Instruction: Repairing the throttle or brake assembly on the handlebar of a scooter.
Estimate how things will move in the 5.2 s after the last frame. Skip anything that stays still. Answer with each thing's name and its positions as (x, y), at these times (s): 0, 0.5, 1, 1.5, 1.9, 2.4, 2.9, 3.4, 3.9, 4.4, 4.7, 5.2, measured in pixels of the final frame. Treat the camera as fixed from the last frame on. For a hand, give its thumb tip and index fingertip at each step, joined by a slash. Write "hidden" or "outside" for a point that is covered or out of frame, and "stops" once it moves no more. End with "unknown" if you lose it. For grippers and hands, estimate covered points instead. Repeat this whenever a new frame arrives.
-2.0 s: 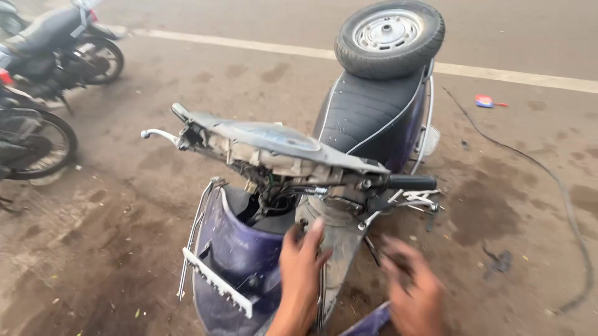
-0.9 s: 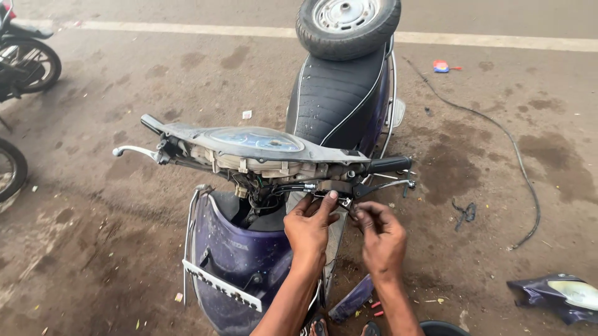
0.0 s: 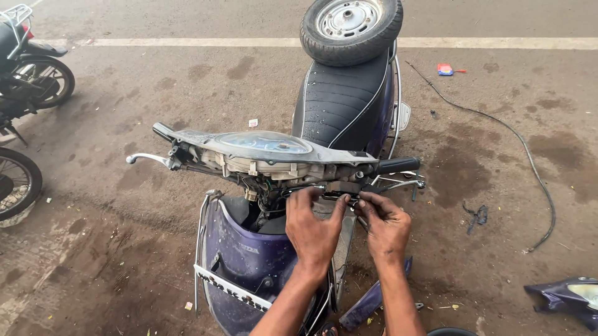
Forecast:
silver brake lever with black base: (397, 184) (397, 184) (405, 186) stops
left hand: (346, 197)/(317, 195) (337, 205)/(344, 194) (331, 209)/(349, 200) (332, 207)/(348, 197) (337, 208)/(349, 198) (345, 210)/(350, 198) (345, 212)/(350, 199) (345, 213)/(360, 200) (345, 211)/(354, 198) stops
right hand: (363, 202)/(364, 193) (368, 197)/(373, 190) (369, 198)/(377, 185) (368, 201)/(376, 186) (365, 203)/(369, 191) (364, 204)/(367, 194) (366, 204)/(368, 198) (369, 203)/(378, 196) (368, 207)/(380, 201) (374, 207)/(385, 201) (375, 206)/(388, 203) (367, 206)/(384, 211)

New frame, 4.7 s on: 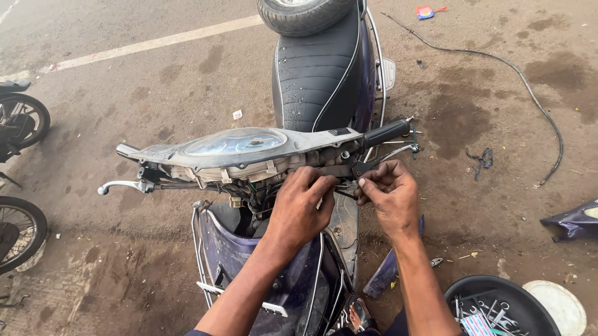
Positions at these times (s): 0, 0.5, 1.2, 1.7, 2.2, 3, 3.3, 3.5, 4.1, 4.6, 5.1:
silver brake lever with black base: (392, 153) (392, 153) (390, 154) (388, 155) (388, 155) (388, 155) (388, 155) (393, 157) (402, 157) stops
left hand: (329, 193)/(334, 180) (330, 192)/(332, 180) (343, 189)/(335, 159) (340, 187)/(337, 159) (341, 184)/(339, 158) (338, 183)/(336, 158) (338, 183)/(336, 159) (340, 185)/(340, 160) (346, 191)/(341, 165) (342, 193)/(342, 175) (336, 190)/(337, 176)
right hand: (362, 179)/(375, 173) (354, 181)/(373, 182) (354, 182)/(370, 185) (351, 182)/(362, 184) (354, 194)/(356, 179) (353, 199)/(354, 179) (353, 187)/(351, 178) (353, 183)/(360, 168) (351, 198)/(355, 169) (350, 194)/(357, 171) (348, 187)/(356, 166)

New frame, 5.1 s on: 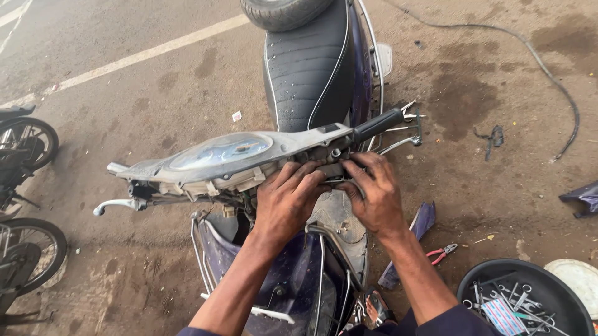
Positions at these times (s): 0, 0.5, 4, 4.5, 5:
long screwdriver with green handle: hidden hidden hidden (465, 180) (444, 188)
silver brake lever with black base: (391, 147) (390, 149) (416, 149) stops
left hand: (323, 188)/(321, 173) (323, 187)/(323, 166) (363, 182)/(368, 162) (371, 170)/(373, 151) (373, 168)/(375, 148)

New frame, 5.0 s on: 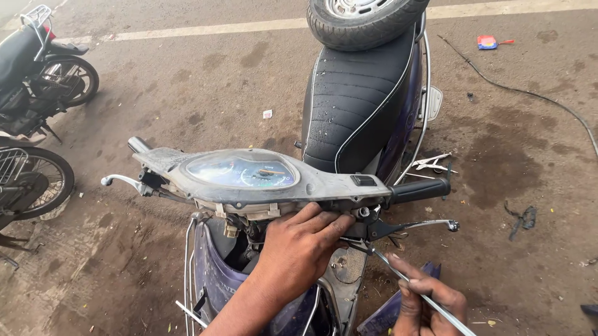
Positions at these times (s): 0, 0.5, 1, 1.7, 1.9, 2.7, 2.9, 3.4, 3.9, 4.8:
long screwdriver with green handle: (432, 303) (425, 298) (419, 299) (402, 305) (396, 303) (455, 305) (477, 299) (470, 292) (484, 277) (464, 302)
left hand: (338, 245)/(349, 219) (335, 244)/(349, 218) (334, 245)/(348, 219) (336, 244)/(348, 218) (333, 242)/(346, 215) (331, 241)/(345, 215) (330, 240)/(344, 215) (328, 240)/(341, 216) (325, 241)/(339, 216) (321, 239)/(337, 214)
right hand: (409, 280)/(415, 283) (420, 291)/(410, 278) (414, 293)/(411, 291) (396, 297)/(380, 270) (395, 294)/(375, 265) (413, 283)/(424, 282) (422, 271)/(433, 272) (410, 261)/(419, 258) (396, 253)/(404, 252) (414, 266)/(426, 266)

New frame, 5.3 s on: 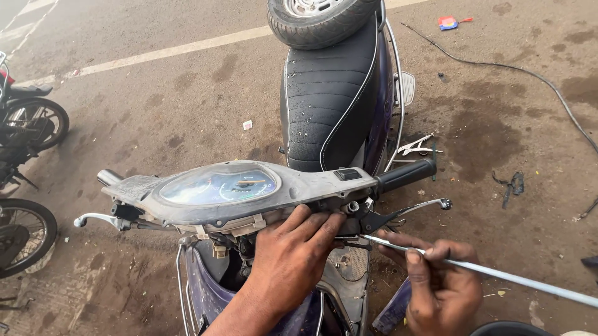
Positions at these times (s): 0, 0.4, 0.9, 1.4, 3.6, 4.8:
long screwdriver with green handle: (486, 271) (431, 302) (472, 306) hidden hidden (331, 258)
right hand: (418, 253)/(424, 253) (396, 267)/(408, 272) (418, 273)/(430, 273) (365, 232)/(370, 201) unknown

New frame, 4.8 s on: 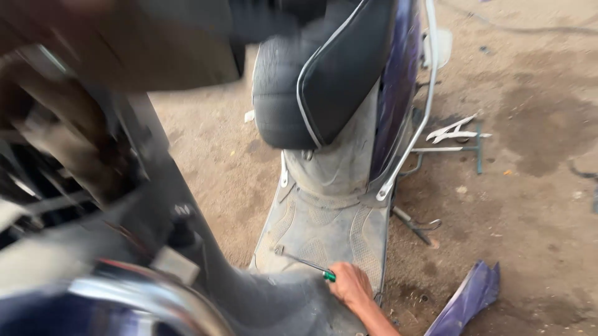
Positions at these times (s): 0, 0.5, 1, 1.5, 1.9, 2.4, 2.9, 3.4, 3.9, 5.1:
long screwdriver with green handle: (316, 268) outside hidden hidden hidden hidden hidden hidden hidden hidden

